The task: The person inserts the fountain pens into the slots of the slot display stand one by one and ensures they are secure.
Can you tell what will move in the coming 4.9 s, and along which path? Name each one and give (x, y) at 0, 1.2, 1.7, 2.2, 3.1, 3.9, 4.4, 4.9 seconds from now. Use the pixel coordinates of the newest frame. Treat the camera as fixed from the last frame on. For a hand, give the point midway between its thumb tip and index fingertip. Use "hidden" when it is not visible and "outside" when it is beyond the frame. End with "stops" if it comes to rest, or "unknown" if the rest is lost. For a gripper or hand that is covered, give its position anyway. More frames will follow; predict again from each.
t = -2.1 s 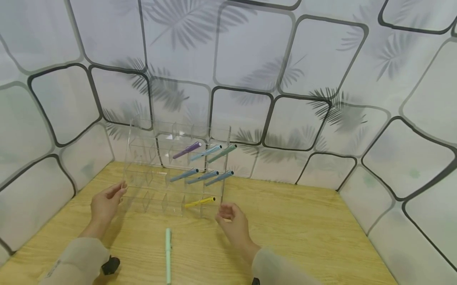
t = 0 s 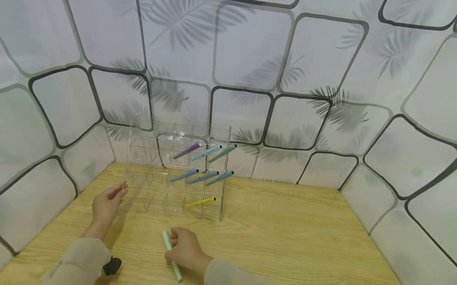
mint green fountain pen: (172, 256) (185, 241) (202, 231) (224, 214) (233, 199) (218, 203) stops
right hand: (168, 242) (191, 226) (213, 218) (235, 203) (241, 193) (224, 199) stops

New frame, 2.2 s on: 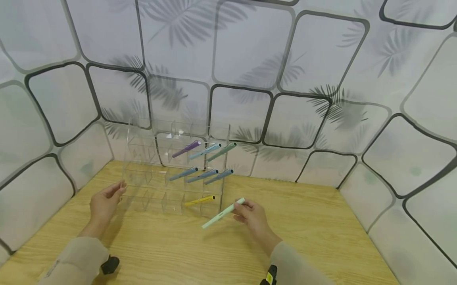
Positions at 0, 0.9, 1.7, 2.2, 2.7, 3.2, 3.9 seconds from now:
mint green fountain pen: (224, 213) (232, 198) (217, 202) stops
right hand: (234, 202) (241, 192) (224, 198) stops

